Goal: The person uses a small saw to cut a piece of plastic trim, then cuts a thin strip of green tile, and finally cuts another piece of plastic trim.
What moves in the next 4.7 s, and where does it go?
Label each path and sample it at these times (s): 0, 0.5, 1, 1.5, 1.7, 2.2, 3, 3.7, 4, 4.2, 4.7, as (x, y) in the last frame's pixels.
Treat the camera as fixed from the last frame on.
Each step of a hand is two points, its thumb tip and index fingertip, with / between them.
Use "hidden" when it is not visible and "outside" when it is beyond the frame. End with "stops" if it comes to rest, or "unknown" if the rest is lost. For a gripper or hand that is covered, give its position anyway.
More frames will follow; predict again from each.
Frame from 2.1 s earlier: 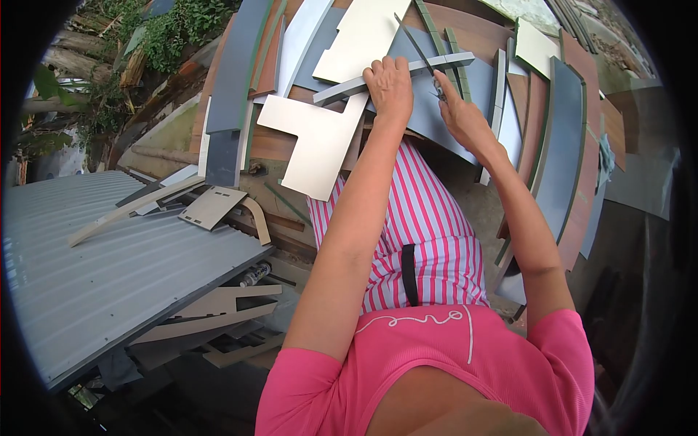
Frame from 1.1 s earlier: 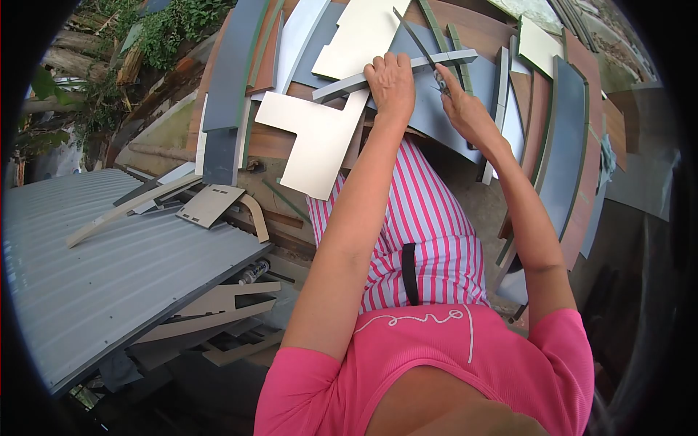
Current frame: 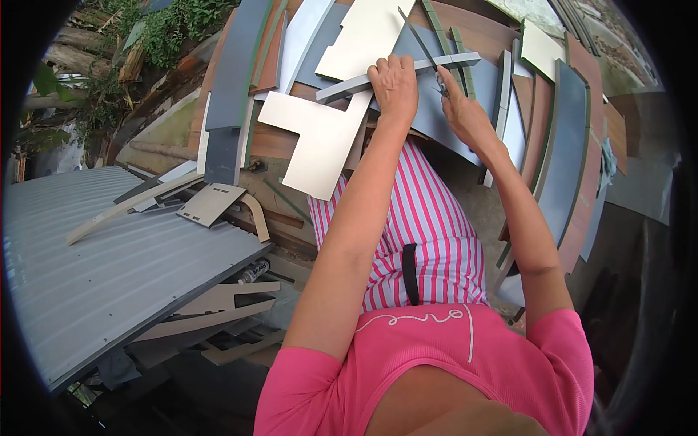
right hand: (444, 100)/(443, 69) (447, 104)/(446, 73) (446, 105)/(446, 73) (445, 105)/(446, 72) (446, 104)/(445, 72) (443, 94)/(442, 64) (439, 91)/(438, 61) (441, 95)/(441, 65) (436, 88)/(436, 61) stops

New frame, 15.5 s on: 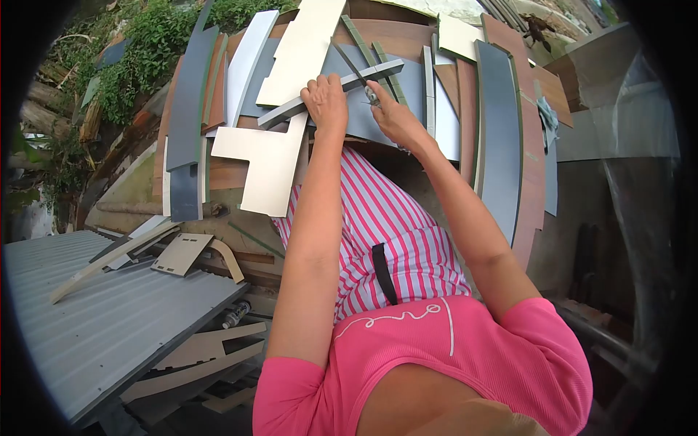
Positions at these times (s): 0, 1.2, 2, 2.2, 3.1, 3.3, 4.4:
small hand saw: (362, 80) (369, 95) (368, 98) (356, 77) (355, 77) (366, 97) (353, 78)
right hand: (373, 109)/(373, 84) (380, 131)/(381, 102) (379, 136)/(381, 104) (366, 109)/(367, 81) (364, 110)/(366, 82) (375, 132)/(377, 100) (364, 109)/(363, 81)

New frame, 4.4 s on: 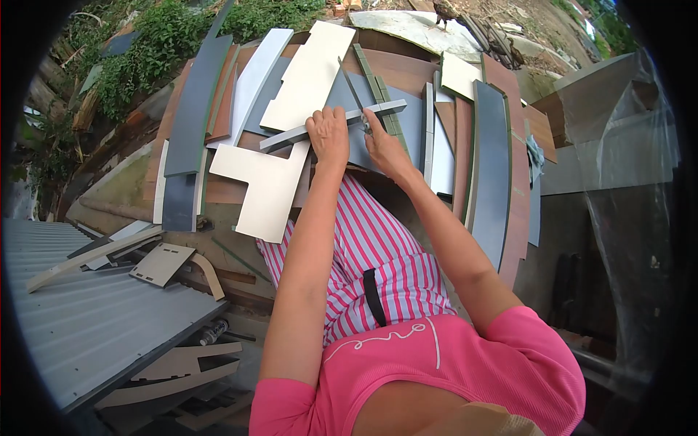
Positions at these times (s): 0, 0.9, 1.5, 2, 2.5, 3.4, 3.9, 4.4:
small hand saw: (361, 108) (359, 106) (358, 104) (376, 144) (367, 125) (372, 138) (358, 108) (370, 133)
right hand: (368, 139)/(370, 112) (368, 139)/(369, 111) (365, 136)/(368, 109) (387, 182)/(389, 149) (376, 159)/(377, 129) (383, 175)/(384, 143) (365, 137)/(367, 110) (380, 168)/(380, 136)

